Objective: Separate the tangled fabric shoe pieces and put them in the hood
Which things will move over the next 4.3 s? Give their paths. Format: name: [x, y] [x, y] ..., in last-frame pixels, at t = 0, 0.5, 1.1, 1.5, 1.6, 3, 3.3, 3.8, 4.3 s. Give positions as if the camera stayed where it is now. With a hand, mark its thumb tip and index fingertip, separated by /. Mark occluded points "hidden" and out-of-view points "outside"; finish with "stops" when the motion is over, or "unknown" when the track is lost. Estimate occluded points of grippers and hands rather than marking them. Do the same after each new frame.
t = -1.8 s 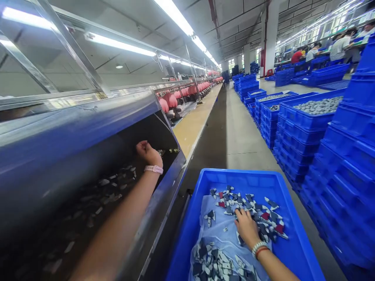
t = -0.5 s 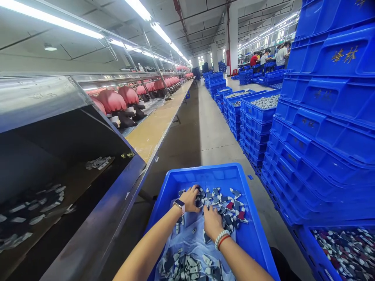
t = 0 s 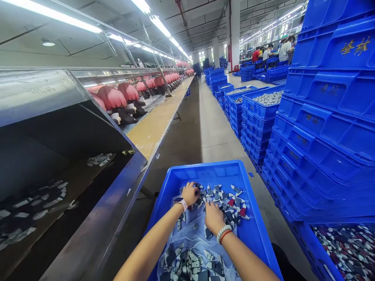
left hand: [201, 195]/[198, 192] [200, 192]/[198, 195] [195, 185]/[195, 190] stops
right hand: [209, 216]/[206, 206] [204, 195]/[202, 191] [201, 192]/[199, 189] stops

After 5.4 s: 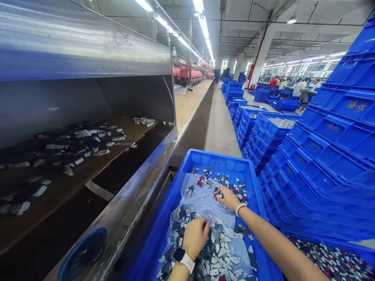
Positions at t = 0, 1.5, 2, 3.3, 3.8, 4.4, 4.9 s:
bunch of grey, white and maroon shoe pieces: [218, 193] outside outside outside outside outside outside
left hand: [207, 224]/[210, 231] outside outside outside outside outside outside
right hand: [216, 198]/[218, 195] outside outside outside outside outside outside

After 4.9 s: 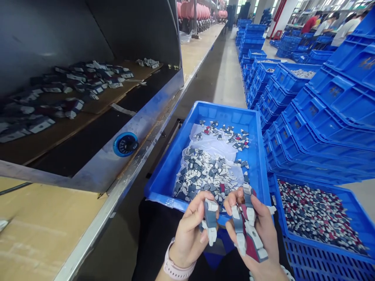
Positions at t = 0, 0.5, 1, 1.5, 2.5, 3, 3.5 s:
bunch of grey, white and maroon shoe pieces: [247, 225] [256, 219] [266, 223] [249, 213] [256, 233] [251, 219] [247, 209]
small bunch of grey and white shoe pieces: [210, 220] [219, 246] [240, 257] [233, 254] [236, 272] [236, 265] [233, 260]
left hand: [205, 202]/[212, 201] [226, 226]/[227, 233] [248, 249]/[252, 255] [237, 233]/[244, 243] [240, 234]/[238, 241] [233, 241]/[231, 258] [230, 233]/[231, 245]
right hand: [250, 195]/[238, 198] [256, 190]/[244, 191] [277, 199]/[261, 199] [258, 195]/[245, 195] [259, 232]/[245, 230] unknown

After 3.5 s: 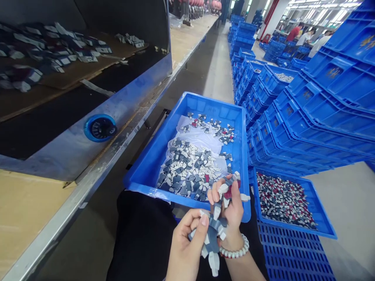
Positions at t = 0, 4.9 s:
bunch of grey, white and maroon shoe pieces: [227, 192] [173, 52]
right hand: [233, 181]/[226, 177] [165, 47]/[170, 60]

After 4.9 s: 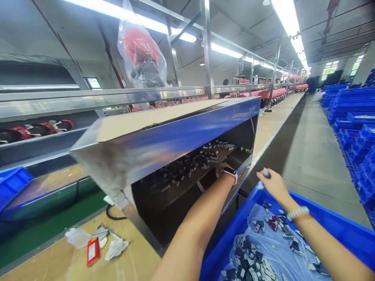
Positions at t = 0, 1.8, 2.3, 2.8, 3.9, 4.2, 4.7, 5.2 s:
handful of navy, white and maroon shoe pieces: hidden hidden hidden hidden [301, 225] [303, 230] [303, 221] [295, 229]
handful of grey and white shoe pieces: hidden hidden hidden hidden [326, 225] [326, 224] [324, 227] [331, 216]

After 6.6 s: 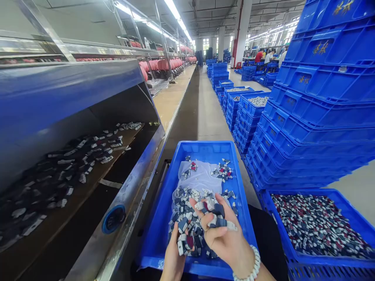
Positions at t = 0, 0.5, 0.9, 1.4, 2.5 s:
handful of navy, white and maroon shoe pieces: [187, 237] [190, 240] [193, 243] [181, 247] [187, 253]
handful of grey and white shoe pieces: [215, 215] [219, 228] [221, 230] [222, 221] [223, 264]
right hand: [216, 196]/[203, 197] [225, 199]/[213, 209] [227, 202]/[219, 208] [219, 205]/[217, 206] [229, 255]/[223, 250]

